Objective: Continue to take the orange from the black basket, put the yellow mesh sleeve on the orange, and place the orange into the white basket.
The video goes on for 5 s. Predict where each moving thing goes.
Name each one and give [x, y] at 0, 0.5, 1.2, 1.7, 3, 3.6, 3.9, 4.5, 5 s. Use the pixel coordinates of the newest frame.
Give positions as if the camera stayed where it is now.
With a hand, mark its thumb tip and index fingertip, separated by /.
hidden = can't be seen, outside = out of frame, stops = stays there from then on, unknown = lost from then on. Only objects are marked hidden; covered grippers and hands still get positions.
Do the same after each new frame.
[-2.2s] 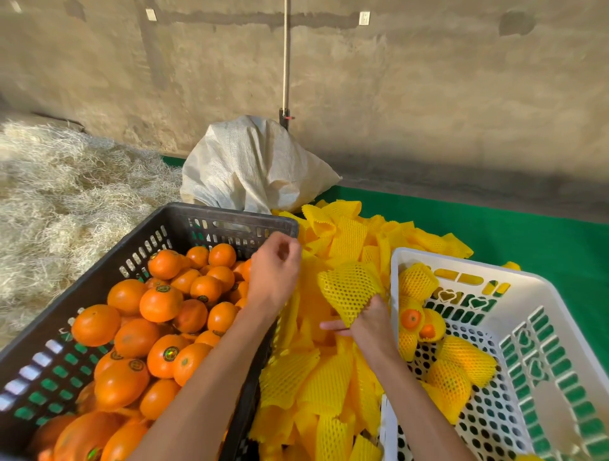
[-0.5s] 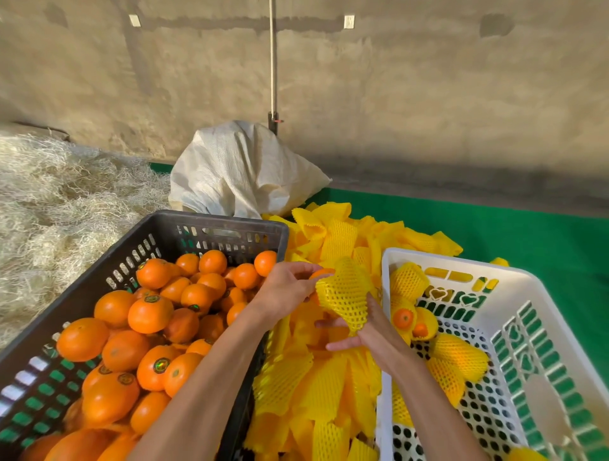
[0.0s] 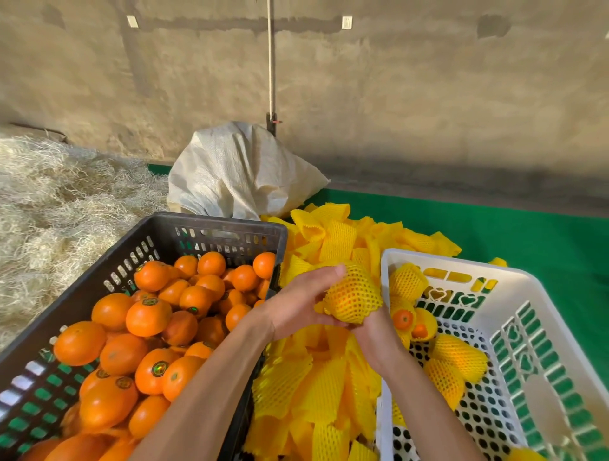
orange: [346, 296] [327, 274] [409, 285] [477, 337] stops
yellow mesh sleeve: [353, 296] [325, 274] [407, 283] [477, 337] stops
orange: hidden hidden hidden hidden hidden hidden [243, 257] [326, 271] [346, 292]
yellow mesh sleeve: hidden hidden [349, 290] [342, 274] [336, 293] [331, 304] [340, 295] [347, 292] [351, 294]
left hand: [343, 269]/[358, 274] [314, 249]/[323, 260] [348, 336]/[337, 313] [338, 294]/[329, 299] [338, 267]/[329, 281] [251, 318]/[251, 303] [260, 260]/[244, 240] [328, 270]/[324, 255] [353, 289]/[351, 269]
right hand: [351, 285]/[345, 275] [352, 278]/[379, 251] [391, 288]/[418, 264] [364, 283]/[364, 274] [348, 326]/[343, 335] [341, 330]/[344, 339] [334, 313]/[322, 305] [338, 298]/[332, 292] [329, 291]/[327, 275]

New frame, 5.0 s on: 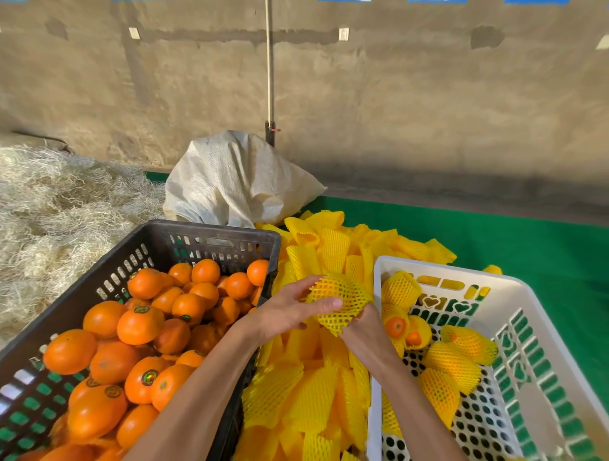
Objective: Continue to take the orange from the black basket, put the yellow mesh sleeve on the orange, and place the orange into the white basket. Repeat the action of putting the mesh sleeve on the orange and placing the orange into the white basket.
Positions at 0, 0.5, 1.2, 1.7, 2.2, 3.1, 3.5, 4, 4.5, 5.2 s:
orange: [333, 300] [324, 302] [325, 307] [399, 288] [479, 404] stops
yellow mesh sleeve: [339, 302] [329, 303] [325, 307] [398, 287] [479, 404] stops
orange: hidden hidden hidden hidden hidden [270, 254] [290, 258] [288, 257] [289, 258] [319, 300]
yellow mesh sleeve: hidden hidden hidden hidden hidden hidden [301, 350] [296, 348] [298, 345] [337, 281]
left hand: [342, 297]/[341, 277] [328, 281]/[339, 290] [329, 276]/[342, 281] [245, 268]/[247, 260] [249, 335]/[240, 328] [283, 251]/[260, 240] [299, 258]/[281, 243] [293, 257]/[279, 246] [294, 258]/[281, 246] [344, 316]/[330, 292]
right hand: [318, 299]/[317, 283] [331, 318]/[317, 288] [309, 320]/[327, 268] [372, 298]/[389, 273] [302, 334]/[311, 292] [294, 346]/[305, 347] [304, 340]/[304, 353] [302, 341]/[314, 363] [306, 333]/[322, 357] [338, 303]/[334, 309]

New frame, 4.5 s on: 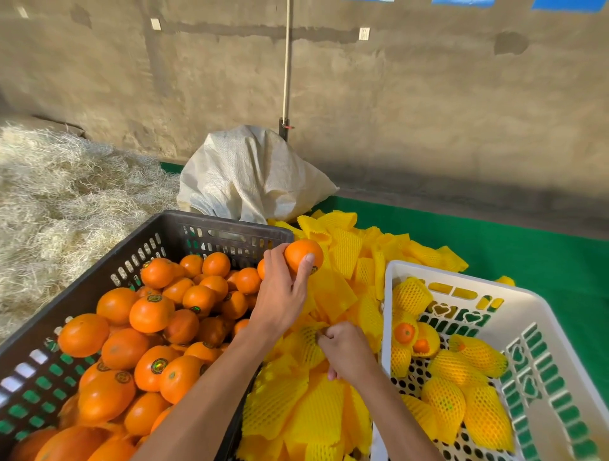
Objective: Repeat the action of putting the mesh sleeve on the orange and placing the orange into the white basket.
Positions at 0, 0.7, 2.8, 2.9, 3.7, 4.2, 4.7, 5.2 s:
orange: [304, 257] [337, 297] [353, 286] [356, 287] [357, 302] [347, 289] [416, 293] [434, 360]
yellow mesh sleeve: [306, 344] [355, 280] [359, 299] [363, 301] [363, 296] [347, 289] [414, 291] [434, 360]
left hand: [309, 257]/[295, 244] [355, 318]/[342, 293] [330, 263]/[340, 264] [331, 264]/[331, 264] [349, 292]/[319, 309] [342, 267]/[325, 284] [335, 294]/[320, 266] [338, 283]/[328, 272]
right hand: [315, 333]/[330, 358] [349, 305]/[345, 310] [338, 307]/[337, 293] [338, 301]/[342, 291] [359, 288]/[339, 282] [328, 310]/[368, 255] [393, 304]/[415, 281] [343, 309]/[367, 275]

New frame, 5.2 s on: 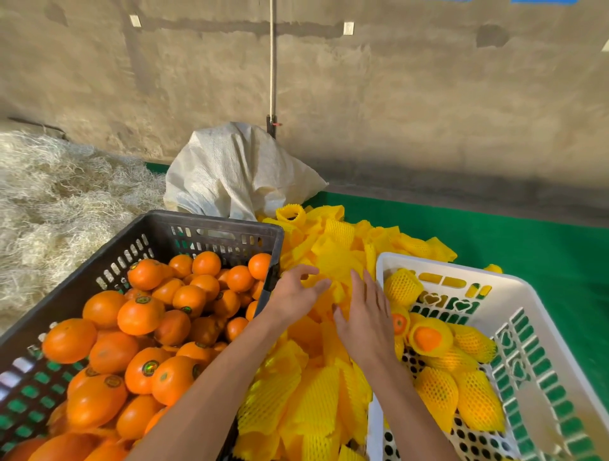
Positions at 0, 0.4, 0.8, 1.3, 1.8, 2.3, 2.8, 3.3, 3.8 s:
yellow mesh sleeve: hidden hidden hidden [335, 272] [340, 279] [345, 290] [336, 285] [333, 286] [344, 293]
left hand: [329, 277]/[319, 267] [321, 302]/[319, 283] [312, 283]/[315, 271] [320, 276]/[330, 271] [331, 290]/[338, 282] [341, 304]/[347, 289] [330, 278]/[321, 258] [324, 263]/[325, 271] [331, 278]/[324, 274]
right hand: [335, 302]/[357, 268] [329, 323]/[335, 290] [326, 307]/[331, 287] [327, 294]/[327, 282] [341, 293]/[330, 293] [345, 299]/[340, 292] [347, 285]/[321, 274] [335, 291]/[320, 274] [336, 315]/[321, 294]

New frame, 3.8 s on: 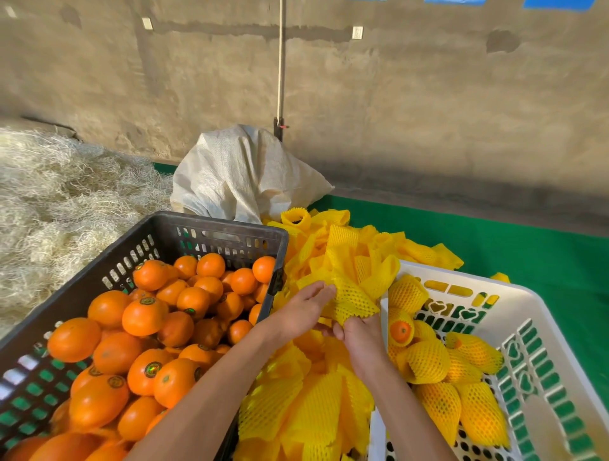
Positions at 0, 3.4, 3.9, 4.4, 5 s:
yellow mesh sleeve: [348, 299] [319, 306] [318, 308] [318, 308] [332, 301]
left hand: [336, 284]/[328, 279] [244, 328]/[242, 335] [243, 325]/[237, 323] [245, 333]/[237, 331] [283, 241]/[276, 236]
right hand: [340, 321]/[325, 299] [320, 315]/[310, 297] [319, 320]/[309, 299] [320, 320]/[308, 302] [326, 305]/[319, 295]

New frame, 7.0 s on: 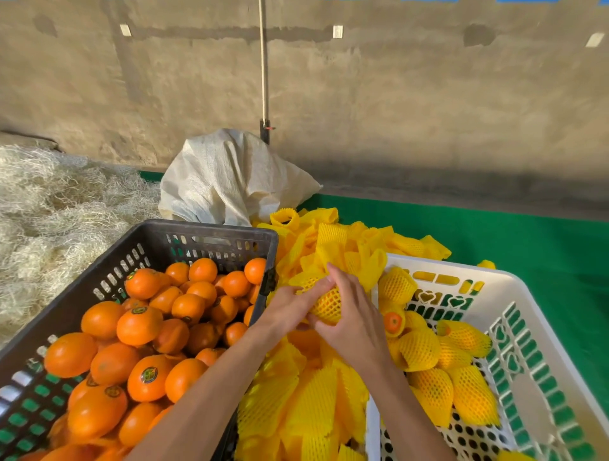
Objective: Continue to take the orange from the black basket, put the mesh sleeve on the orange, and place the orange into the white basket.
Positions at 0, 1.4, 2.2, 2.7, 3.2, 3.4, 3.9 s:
orange with sticker: [325, 300] outside hidden hidden hidden hidden hidden
yellow mesh sleeve: [325, 300] outside hidden hidden hidden hidden hidden
orange: hidden hidden hidden [246, 267] [307, 261] [303, 265] [301, 264]
yellow mesh sleeve: hidden [313, 289] [311, 290] [312, 305] [332, 286] [326, 280] [321, 290]
right hand: [310, 314]/[331, 263] [313, 322]/[334, 280] [321, 303]/[327, 281] [326, 295]/[331, 298] [355, 289]/[341, 277] [332, 286]/[331, 280] [328, 299]/[317, 285]

